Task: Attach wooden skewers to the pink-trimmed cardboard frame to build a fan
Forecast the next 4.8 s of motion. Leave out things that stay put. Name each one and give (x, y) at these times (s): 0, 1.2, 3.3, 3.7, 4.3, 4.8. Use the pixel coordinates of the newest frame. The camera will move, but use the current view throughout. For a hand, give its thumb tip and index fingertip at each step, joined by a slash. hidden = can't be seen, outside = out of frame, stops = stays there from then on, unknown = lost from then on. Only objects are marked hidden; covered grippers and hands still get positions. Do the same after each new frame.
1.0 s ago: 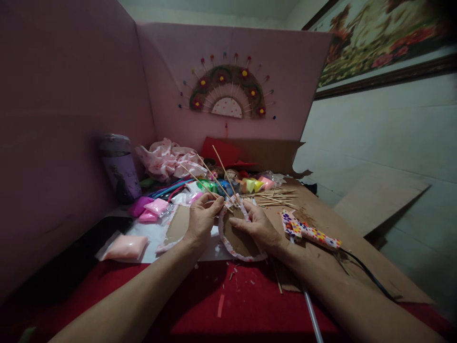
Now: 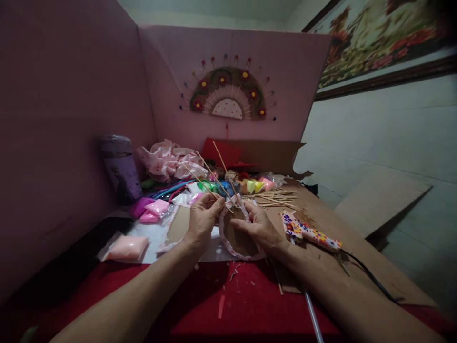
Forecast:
pink-trimmed cardboard frame with skewers: (240, 233) (241, 235) (230, 222) (229, 224) (231, 226) (232, 228)
wooden skewer: (204, 186) (206, 186) (191, 185) (194, 183) (197, 186) (201, 184)
left hand: (227, 197)/(222, 204) (228, 198)/(221, 204) (214, 191)/(209, 200) (216, 193)/(212, 200) (218, 195)/(215, 202) (222, 193)/(219, 199)
right hand: (231, 221)/(230, 208) (231, 221)/(231, 209) (267, 226)/(263, 204) (233, 198)/(234, 205) (226, 210)/(228, 212) (226, 216)/(227, 210)

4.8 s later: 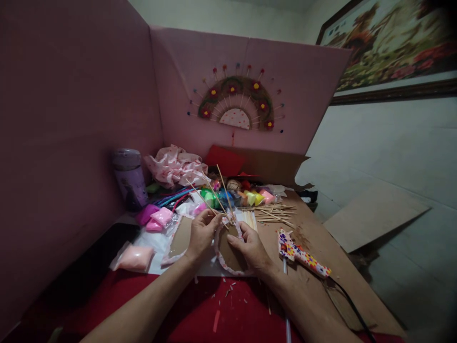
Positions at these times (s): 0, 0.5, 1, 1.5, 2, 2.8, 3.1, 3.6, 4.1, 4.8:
wooden skewer: (206, 204) (207, 201) (208, 200) (208, 200) (207, 200) (207, 203) (208, 203) (209, 203) (209, 204) (219, 204)
right hand: (227, 236)/(228, 228) (229, 235)/(228, 226) (230, 234)/(229, 225) (230, 234)/(229, 224) (230, 234)/(229, 224) (231, 233)/(231, 226) (232, 231)/(231, 228) (232, 231)/(233, 230) (234, 229)/(232, 228) (237, 227)/(234, 224)

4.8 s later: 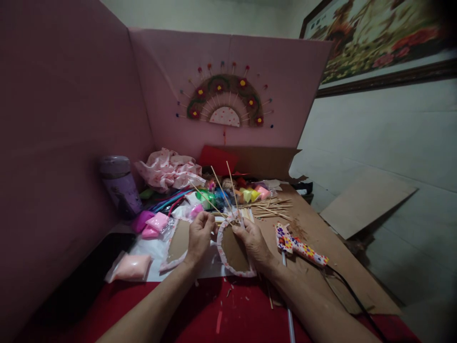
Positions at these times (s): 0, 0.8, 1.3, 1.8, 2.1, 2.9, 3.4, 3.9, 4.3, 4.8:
left hand: (216, 213)/(214, 225) (215, 216)/(217, 224) (230, 222)/(229, 221) (223, 216)/(223, 217) (224, 215)/(224, 216) (227, 214)/(225, 213) (231, 223)/(230, 217) (228, 218)/(227, 217) (229, 219)/(227, 220) (228, 219)/(225, 221)

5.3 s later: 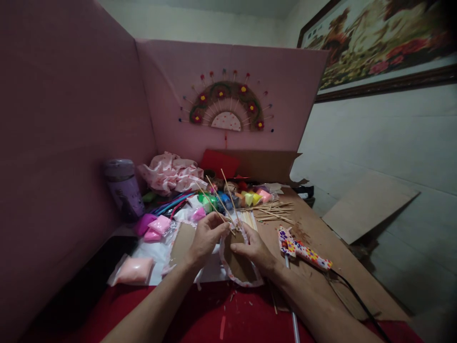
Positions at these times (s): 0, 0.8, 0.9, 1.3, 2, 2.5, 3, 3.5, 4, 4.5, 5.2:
floral hot glue gun: (300, 251) (300, 251) (300, 251) (300, 251) (300, 251) (300, 251) (292, 244) (296, 238) (256, 233) (251, 236) (250, 239)
right hand: (233, 247)/(228, 228) (229, 247)/(227, 227) (229, 247)/(227, 227) (231, 245)/(229, 229) (234, 243)/(231, 231) (255, 217)/(253, 218) (303, 253)/(293, 242) (288, 247)/(286, 240) (258, 249)/(265, 262) (250, 247)/(258, 260) (247, 247)/(261, 262)

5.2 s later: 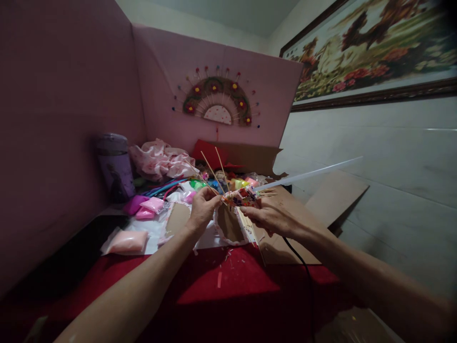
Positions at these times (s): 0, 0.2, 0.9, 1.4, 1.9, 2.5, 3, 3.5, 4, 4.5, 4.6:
floral hot glue gun: (243, 199) (243, 199) (245, 200) (245, 200) (245, 199) (276, 194) (274, 210) (284, 212) stops
right hand: (240, 208)/(252, 222) (240, 208)/(253, 221) (243, 208)/(257, 222) (244, 207)/(256, 221) (244, 207)/(257, 221) (268, 202)/(270, 205) (275, 207)/(272, 201) (228, 217)/(225, 211) (230, 215)/(224, 205) stops

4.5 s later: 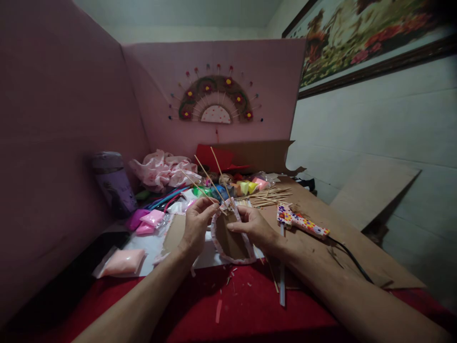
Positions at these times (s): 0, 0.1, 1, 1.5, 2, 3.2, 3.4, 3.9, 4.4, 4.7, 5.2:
pink-trimmed cardboard frame with skewers: (231, 235) (232, 235) (232, 237) (233, 237) (232, 237) (233, 235) (233, 232) (235, 222) (222, 212) (217, 212) (218, 217)
wooden skewer: (204, 191) (204, 191) (205, 192) (205, 192) (206, 192) (205, 190) (205, 188) (214, 170) (197, 171) (192, 169) (199, 168)
left hand: (220, 205)/(219, 206) (220, 205)/(219, 207) (220, 206)/(218, 210) (221, 206)/(219, 208) (221, 206)/(219, 209) (220, 204)/(221, 208) (221, 206)/(221, 209) (230, 213)/(229, 211) (218, 206)/(214, 206) (213, 208)/(211, 204) (214, 209)/(213, 205)
right hand: (229, 228)/(223, 216) (229, 228)/(223, 216) (229, 229)/(225, 218) (229, 229)/(225, 219) (230, 228)/(226, 220) (230, 226)/(226, 218) (232, 223)/(228, 214) (234, 214)/(234, 207) (278, 175)/(275, 179) (269, 191)/(266, 193) (268, 202)/(265, 204)

